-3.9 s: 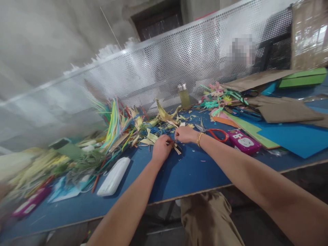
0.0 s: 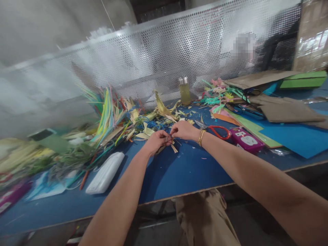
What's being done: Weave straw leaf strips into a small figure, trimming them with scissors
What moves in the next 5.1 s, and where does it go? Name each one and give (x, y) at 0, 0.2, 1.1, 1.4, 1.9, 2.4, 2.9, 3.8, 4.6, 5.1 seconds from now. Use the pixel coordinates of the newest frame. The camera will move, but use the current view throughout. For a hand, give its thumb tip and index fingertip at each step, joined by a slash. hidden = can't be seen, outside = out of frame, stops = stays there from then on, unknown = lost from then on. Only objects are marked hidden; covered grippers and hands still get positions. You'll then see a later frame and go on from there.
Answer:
woven straw leaf figure: (171, 143) (171, 144) (169, 142) (169, 142) (171, 142) (169, 141) (168, 142) (165, 140) (167, 131) (162, 131)
left hand: (173, 138)/(169, 139) (174, 138)/(168, 138) (173, 139)/(170, 133) (172, 138)/(169, 132) (171, 138)/(170, 130) (169, 138)/(167, 133) (167, 140)/(162, 134) (166, 137)/(160, 134) (167, 131)/(165, 135) (170, 132)/(167, 133)
right hand: (174, 136)/(171, 136) (173, 136)/(171, 136) (174, 134)/(173, 135) (173, 134)/(171, 135) (173, 137)/(172, 138) (175, 135)/(174, 136) (178, 138)/(179, 138) (172, 131)/(179, 136) (170, 125)/(174, 128) (167, 128)/(170, 130)

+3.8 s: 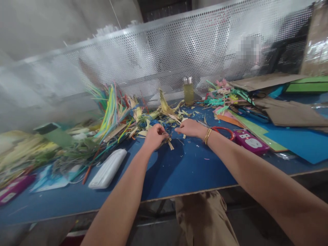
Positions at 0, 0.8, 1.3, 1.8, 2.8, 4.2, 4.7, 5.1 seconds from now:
woven straw leaf figure: (168, 139) (171, 130) (166, 129) (165, 128) (158, 126) stops
red and yellow scissors: (221, 133) (221, 133) (221, 133) (221, 133) (209, 115) (187, 124) stops
left hand: (169, 136)/(163, 133) (170, 129)/(168, 133) (174, 131)/(171, 132) (169, 127)/(166, 128) (164, 123)/(162, 124) (164, 125)/(164, 127) stops
right hand: (176, 131)/(182, 136) (174, 124)/(178, 127) (171, 127)/(174, 129) (185, 120)/(190, 122) (208, 116)/(199, 118) (190, 130)/(184, 120) stops

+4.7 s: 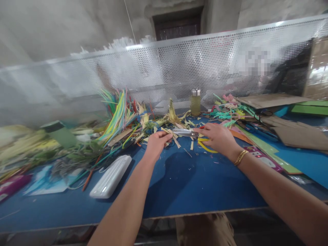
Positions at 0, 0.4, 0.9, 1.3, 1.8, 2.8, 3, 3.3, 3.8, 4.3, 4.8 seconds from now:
red and yellow scissors: (199, 137) (199, 136) (198, 134) (198, 134) (197, 134) (196, 134) (196, 134) (196, 134) (196, 134) (195, 135) (209, 138)
right hand: (202, 139)/(194, 131) (200, 140)/(195, 131) (201, 137)/(196, 127) (203, 137)/(196, 128) (203, 137)/(195, 128) (203, 137)/(194, 128) (201, 137)/(194, 129) (200, 138)/(194, 129) (201, 138)/(194, 129) (202, 138)/(195, 130) (211, 136)/(211, 130)

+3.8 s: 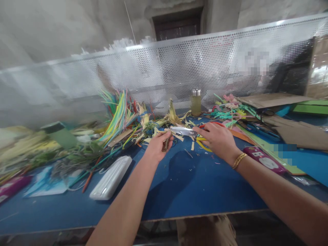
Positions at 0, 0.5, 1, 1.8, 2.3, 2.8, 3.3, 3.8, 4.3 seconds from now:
woven straw leaf figure: (169, 135) (168, 135) (169, 136) (177, 141) (181, 140) (177, 135) (179, 139) (182, 141) (182, 143)
red and yellow scissors: (196, 135) (196, 135) (210, 139) (222, 142) stops
left hand: (171, 133)/(169, 133) (171, 133)/(170, 134) (173, 134)/(170, 134) (178, 136)/(176, 138) (187, 146)/(186, 139) (188, 141)/(185, 137) (185, 139)/(182, 139) (188, 141)/(184, 142) (178, 131)/(180, 136)
right hand: (201, 138)/(195, 129) (202, 138)/(196, 130) (211, 137)/(211, 130) (182, 143)/(185, 145) (184, 134)/(187, 141) (186, 136)/(185, 137) (185, 137)/(186, 139) (189, 135)/(190, 138) (187, 138)/(188, 141)

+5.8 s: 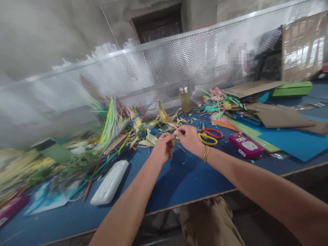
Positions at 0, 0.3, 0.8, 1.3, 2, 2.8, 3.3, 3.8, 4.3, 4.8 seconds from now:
woven straw leaf figure: (173, 139) (172, 138) (171, 138) (170, 135) (170, 136) (165, 138) (161, 134) (162, 133) (164, 135) (165, 135)
left hand: (176, 136)/(170, 138) (171, 133)/(172, 133) (177, 138)/(173, 135) (172, 134)/(170, 134) (174, 135)/(170, 134) (167, 134)/(166, 132) (163, 132)/(161, 130) (167, 133)/(163, 133) (168, 134)/(167, 134) (170, 134)/(168, 133)
right hand: (177, 132)/(177, 135) (177, 132)/(177, 134) (177, 131)/(177, 135) (180, 126)/(178, 137) (176, 135)/(177, 137) (201, 139)/(204, 135) (183, 133)/(184, 126) (173, 131)/(174, 136) (173, 135)/(173, 133) (176, 132)/(175, 129)

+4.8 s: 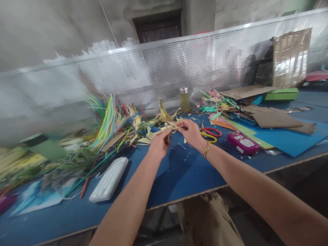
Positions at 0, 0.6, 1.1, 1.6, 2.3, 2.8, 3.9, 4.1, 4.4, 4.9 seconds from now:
woven straw leaf figure: (167, 131) (167, 131) (167, 131) (166, 132) (169, 130) (169, 131) (163, 130) (163, 130) (161, 129) (152, 128)
red and yellow scissors: (208, 133) (208, 133) (208, 133) (208, 133) (208, 133) (208, 133) (203, 135) (206, 135) (206, 133) (168, 144)
left hand: (172, 130)/(170, 129) (173, 131)/(170, 130) (172, 131)/(168, 130) (171, 131)/(168, 131) (173, 129)/(171, 128) (173, 130)/(171, 130) (165, 128)/(163, 128) (164, 128)/(162, 129) (162, 126)/(161, 128) (153, 122)/(153, 127)
right hand: (179, 129)/(177, 126) (175, 130)/(174, 131) (173, 129)/(177, 133) (174, 130)/(176, 134) (178, 128)/(181, 132) (179, 128)/(181, 132) (208, 135)/(208, 131) (210, 137)/(210, 130) (202, 137)/(201, 133) (165, 144)/(168, 138)

